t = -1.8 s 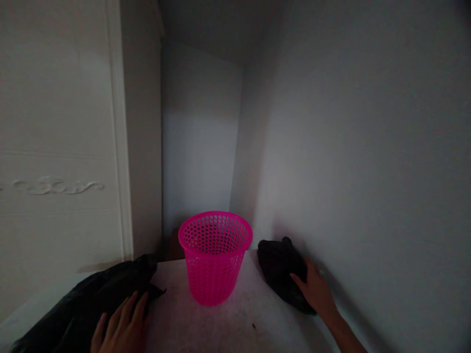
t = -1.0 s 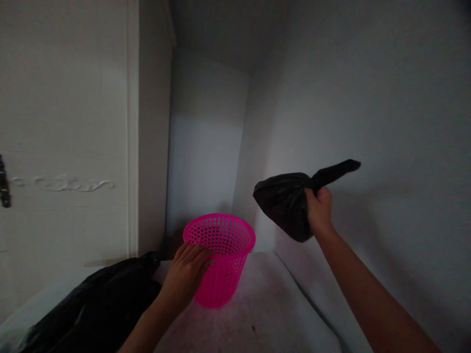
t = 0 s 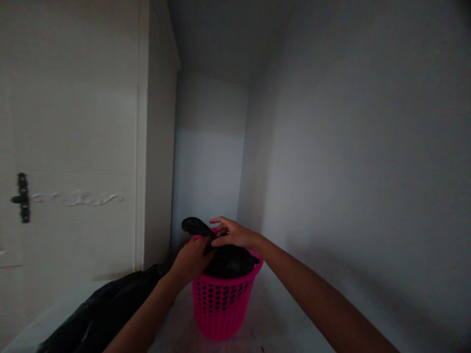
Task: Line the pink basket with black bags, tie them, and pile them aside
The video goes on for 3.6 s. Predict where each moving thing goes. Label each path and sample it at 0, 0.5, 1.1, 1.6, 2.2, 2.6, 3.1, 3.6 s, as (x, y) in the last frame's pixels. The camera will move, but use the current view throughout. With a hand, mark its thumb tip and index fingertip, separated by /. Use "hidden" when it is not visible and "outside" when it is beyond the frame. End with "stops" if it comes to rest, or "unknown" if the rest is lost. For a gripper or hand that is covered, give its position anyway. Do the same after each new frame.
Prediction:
black plastic bag: (228, 260) (220, 265) (218, 266) (218, 264) (218, 262) (219, 258) (225, 252) (196, 278)
left hand: (213, 249)/(216, 246) (204, 246)/(214, 243) (224, 242)/(223, 243) (203, 235)/(209, 231) (210, 231)/(211, 229) (201, 231)/(201, 231) (188, 220)/(183, 224) (144, 262)/(154, 262)
right hand: (211, 246)/(207, 225) (229, 228)/(230, 235) (218, 237)/(223, 232) (231, 251)/(221, 247) (230, 250)/(221, 241) (239, 241)/(231, 241) (250, 223)/(247, 218) (295, 260)/(286, 253)

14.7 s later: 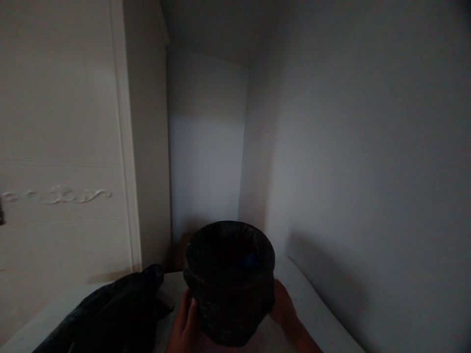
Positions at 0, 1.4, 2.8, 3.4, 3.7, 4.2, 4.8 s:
left hand: (192, 299)/(193, 287) (192, 300)/(194, 287) (192, 300)/(192, 288) (192, 300)/(192, 287) (192, 299)/(194, 286) (184, 296)/(187, 282) (190, 299)/(176, 277)

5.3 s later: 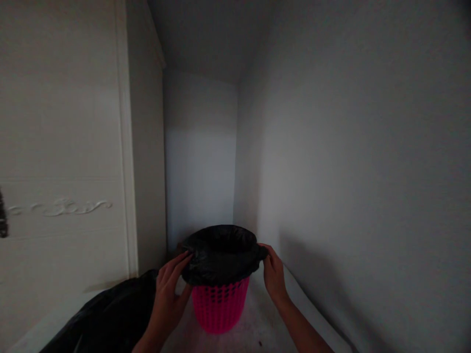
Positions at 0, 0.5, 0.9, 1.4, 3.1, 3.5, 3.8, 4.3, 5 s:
black plastic bag: (221, 256) (220, 255) (220, 253) (217, 247) (220, 254) (216, 250) (216, 248) (213, 249) (220, 249)
left hand: (190, 278)/(190, 258) (190, 260)/(192, 270) (188, 248)/(184, 238) (185, 252)/(182, 242) (222, 221)/(222, 201) (218, 235)/(213, 213) (201, 222)/(201, 221) (180, 223)/(177, 233) (220, 230)/(217, 221)
right hand: (263, 249)/(256, 246) (258, 243)/(255, 249) (259, 231)/(254, 236) unknown

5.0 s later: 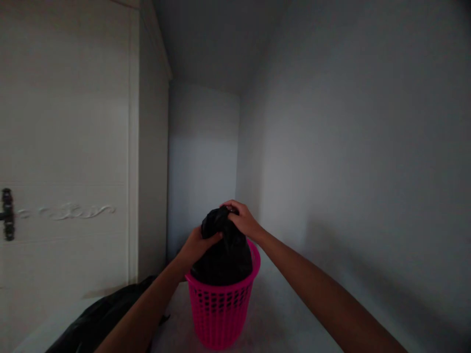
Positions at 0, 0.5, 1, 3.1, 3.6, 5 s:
black plastic bag: (222, 254) (225, 256) (223, 258) (221, 262) (227, 263) (219, 261)
left hand: (223, 235)/(220, 227) (218, 227)/(218, 224) (225, 229)/(222, 226) (217, 229)/(224, 232) (223, 251)/(233, 242) unknown
right hand: (228, 218)/(220, 209) (240, 206)/(239, 207) (223, 231)/(223, 220) (216, 227)/(213, 228) (223, 237)/(225, 230) (223, 241)/(217, 235)

